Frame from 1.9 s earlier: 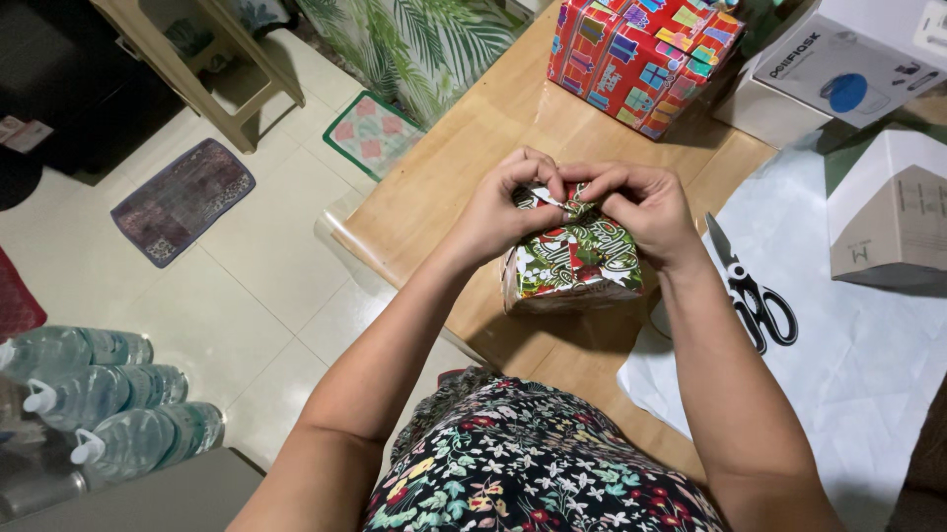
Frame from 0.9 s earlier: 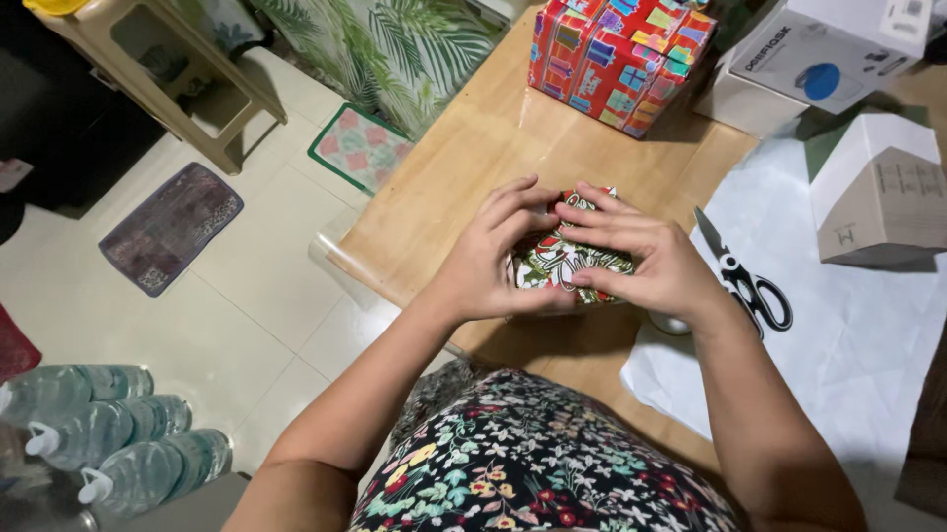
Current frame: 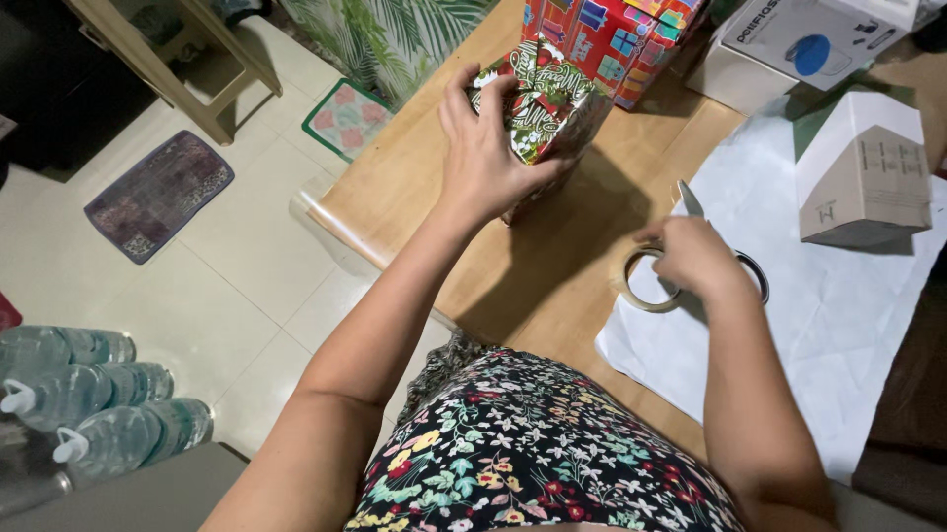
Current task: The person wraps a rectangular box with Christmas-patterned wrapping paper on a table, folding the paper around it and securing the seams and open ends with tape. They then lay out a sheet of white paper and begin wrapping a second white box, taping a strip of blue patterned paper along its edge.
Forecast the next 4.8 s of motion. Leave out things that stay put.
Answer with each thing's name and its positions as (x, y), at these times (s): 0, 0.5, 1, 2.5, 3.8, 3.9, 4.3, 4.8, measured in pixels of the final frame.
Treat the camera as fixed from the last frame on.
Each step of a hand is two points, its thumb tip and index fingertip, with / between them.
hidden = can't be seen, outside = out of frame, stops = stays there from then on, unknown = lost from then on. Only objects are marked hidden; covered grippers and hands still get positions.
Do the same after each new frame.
roll of clear tape: (650, 278) (648, 268) (624, 255) (583, 296) (583, 280) (575, 285) (557, 297) (538, 300)
black and white scissors: (725, 251) (725, 251) (725, 251) (725, 251) (725, 251) (718, 247) (707, 241) (651, 287)
left hand: (563, 161)/(508, 76) (563, 273)/(560, 254) (576, 269)/(568, 239) (571, 274)/(566, 236) (590, 246)/(589, 234) (590, 257)/(589, 234) (567, 253)/(573, 235) (556, 257)/(563, 236)
right hand: (664, 265)/(641, 237) (649, 235)/(641, 229) (629, 226)/(629, 211) (581, 241)/(580, 240) (694, 248)/(708, 214) (718, 271)/(735, 239) (687, 281)/(714, 236) (636, 329)/(650, 299)

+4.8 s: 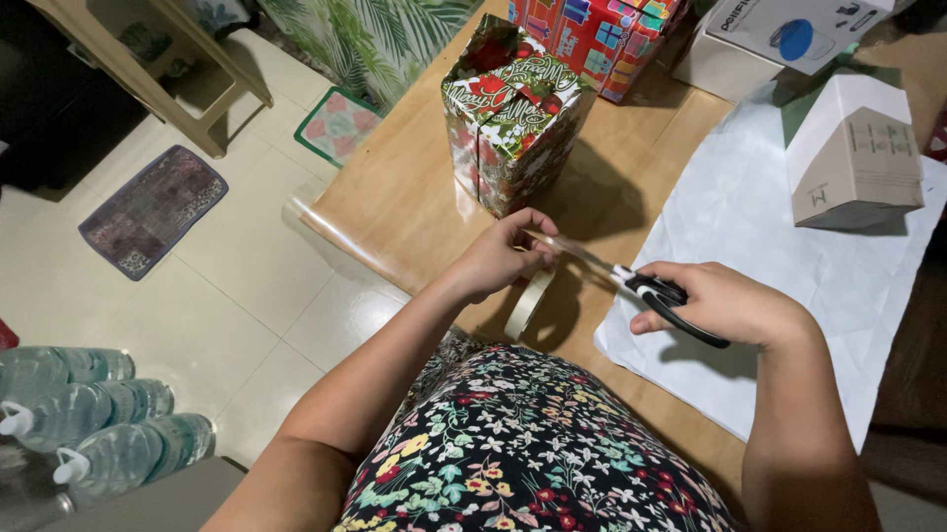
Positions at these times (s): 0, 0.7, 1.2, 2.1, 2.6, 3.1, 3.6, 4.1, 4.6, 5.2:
box wrapped in green floral Christmas paper: (515, 118) (515, 118) (515, 118) (515, 118) (515, 118) (523, 131) (541, 149) (546, 156) stops
black and white scissors: (639, 285) (628, 290) (635, 254) (625, 255) stops
left hand: (546, 257)/(553, 236) (550, 272)/(560, 247) (526, 274)/(533, 229) (536, 264)/(539, 229) (523, 199)/(476, 152) (535, 190)/(503, 73) (535, 223)/(535, 157) (540, 217)/(542, 156) stops
right hand: (629, 326)/(642, 295) (628, 331)/(633, 294) (649, 276)/(647, 240) (564, 239)/(559, 230) (616, 186)/(634, 159) (566, 141)/(646, 23) (551, 162)/(661, 39) (612, 83)/(612, 67) (572, 135)/(580, 133) (559, 137)/(571, 128)

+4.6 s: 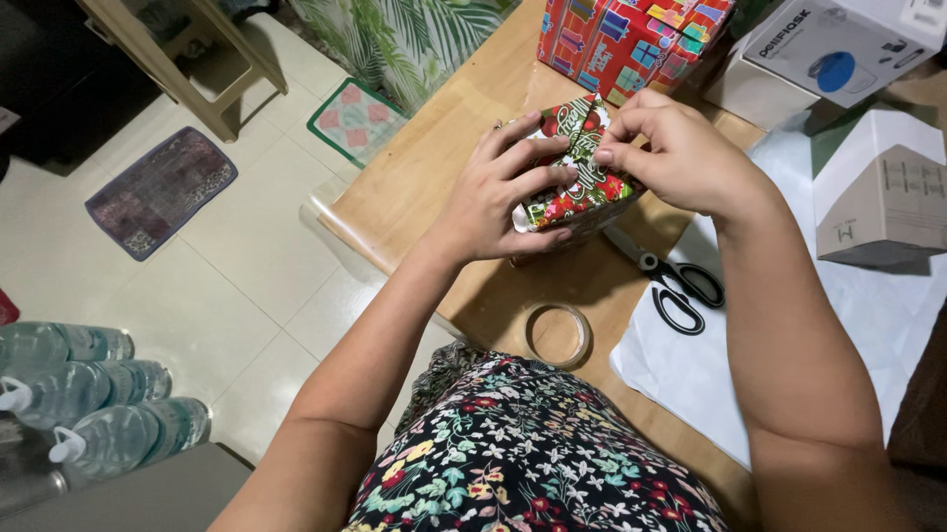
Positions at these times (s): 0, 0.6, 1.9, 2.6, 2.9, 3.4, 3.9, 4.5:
left hand: (564, 232)/(571, 175) (563, 231)/(570, 176) (530, 239)/(488, 193) (560, 303)/(560, 268) (573, 318)/(564, 267) (572, 323)/(564, 271) (570, 325)/(571, 269) (571, 304)/(576, 284)
right hand: (601, 155)/(609, 154) (588, 156)/(599, 148) (573, 337)/(581, 290) (589, 304)/(598, 265) (588, 301)/(598, 274) (591, 274)/(593, 273) (589, 298)/(589, 284) (594, 282)/(612, 264)

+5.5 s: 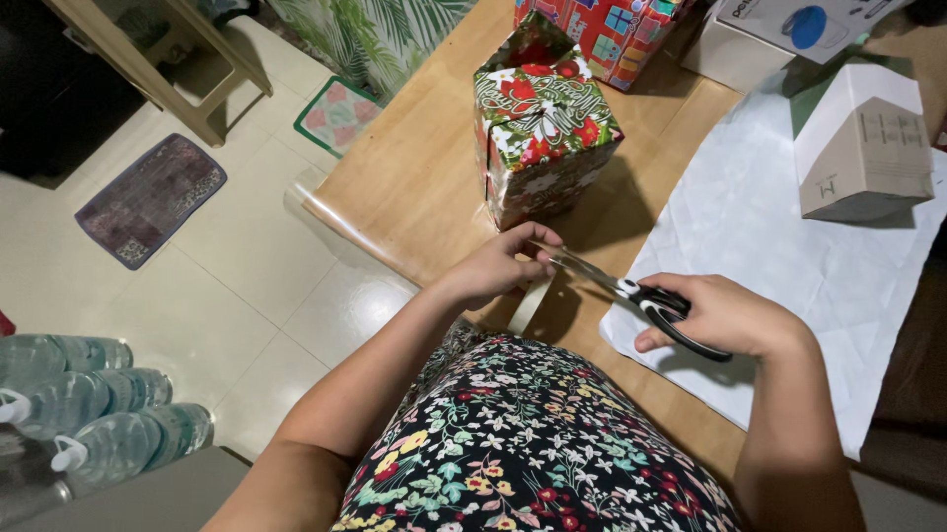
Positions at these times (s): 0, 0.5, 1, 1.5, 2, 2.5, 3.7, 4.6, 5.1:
box wrapped in green floral Christmas paper: (543, 126) (543, 126) (543, 126) (543, 126) (543, 126) (543, 126) (553, 160) (552, 166) (552, 168)
roll of clear tape: (530, 303) (534, 311) (538, 313) (579, 292) stops
black and white scissors: (639, 296) (621, 288) (630, 285) (657, 261) stops
left hand: (546, 275)/(555, 248) (553, 282)/(565, 255) (555, 281)/(567, 249) (546, 290)/(553, 244) (560, 290)/(555, 236) (547, 243)/(536, 201) (533, 216)/(541, 139) (556, 217)/(549, 174) (555, 219)/(548, 175)
right hand: (632, 348)/(638, 298) (616, 335)/(621, 293) (624, 327)/(636, 292) (669, 290)/(679, 257) (572, 249)/(574, 224) (612, 219)/(612, 216) (592, 113)/(595, 38) (595, 159)/(602, 164) (586, 169)/(593, 158)

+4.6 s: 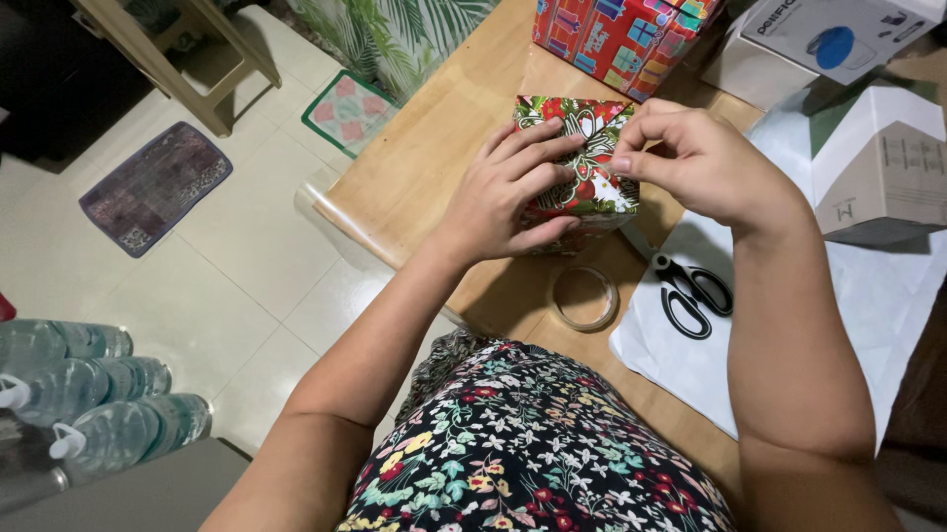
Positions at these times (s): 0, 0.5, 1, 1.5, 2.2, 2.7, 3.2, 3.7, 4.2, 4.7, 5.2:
box wrapped in green floral Christmas paper: (576, 170) (576, 170) (575, 169) (533, 163) (512, 172) (626, 50) (683, 23) outside stops
black and white scissors: (670, 273) (670, 273) (670, 273) (670, 273) (670, 273) (670, 273) (670, 273) (670, 273) (719, 252) (792, 222) (890, 212)
sheet of white paper: (799, 296) (799, 296) (799, 296) (799, 296) (799, 296) (799, 296) (799, 296) (799, 296) (799, 296) (845, 230) (869, 219)
left hand: (571, 220)/(567, 176) (570, 221)/(565, 178) (568, 219)/(561, 180) (516, 213)/(505, 174) (448, 174)/(422, 148) (544, 43)/outside (606, 29)/outside (591, 36)/outside (666, 212)/(678, 200) (702, 251)/(692, 216) (737, 204)/(758, 173)
right hand: (613, 163)/(620, 168) (603, 172)/(611, 162) (603, 178)/(647, 129) (638, 125)/(642, 110) (561, 189)/(563, 172) (662, 105)/(697, 60) (706, 94)/(780, 61) (698, 103)/(775, 66) (720, 291)/(735, 261) (778, 263)/(790, 231) (854, 252)/(873, 225)

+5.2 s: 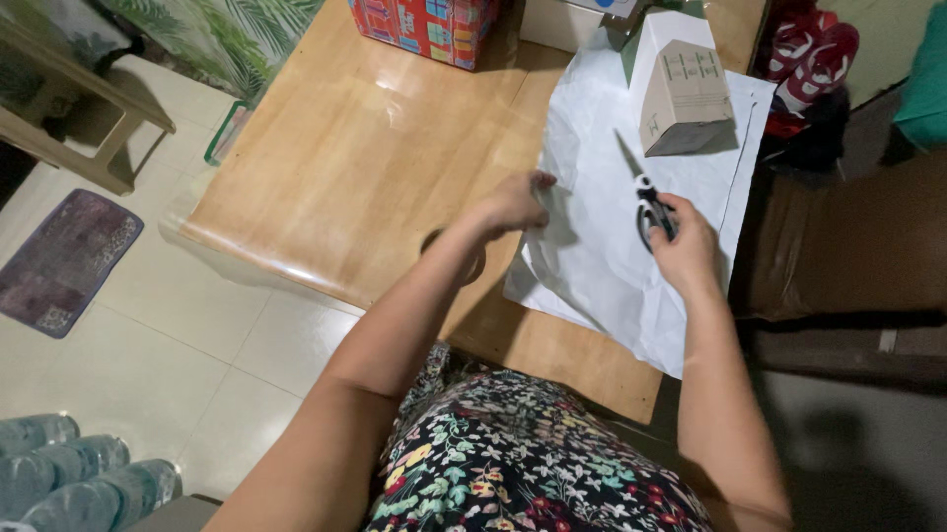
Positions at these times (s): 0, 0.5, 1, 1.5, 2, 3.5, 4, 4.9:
roll of clear tape: (451, 257) (451, 257) (451, 257) hidden hidden (433, 309) (483, 226) (483, 226)
black and white scissors: (650, 199) (665, 198) (664, 193) (653, 217) (603, 249) stops
sheet of white paper: (629, 214) (596, 228) (596, 253) (502, 271) (469, 288) (307, 255) (343, 236) (343, 236)
white product box with blue picture: (607, 6) (607, 6) (607, 6) (607, 6) (607, 6) (607, 6) (607, 6) (583, 27)
left hand: (539, 220)/(553, 182) (513, 242)/(533, 208) (545, 230)/(553, 188) (452, 269)/(464, 208) (417, 283)/(424, 217) (384, 278)/(360, 243) (428, 268)/(419, 231) (426, 256)/(408, 223)
right hand: (655, 233)/(664, 202) (678, 229)/(676, 200) (668, 227)/(674, 198) (665, 235)/(667, 218) (575, 260)/(593, 229) (440, 281)/(433, 271) (525, 105)/(535, 103) (599, 40)/(596, 49)

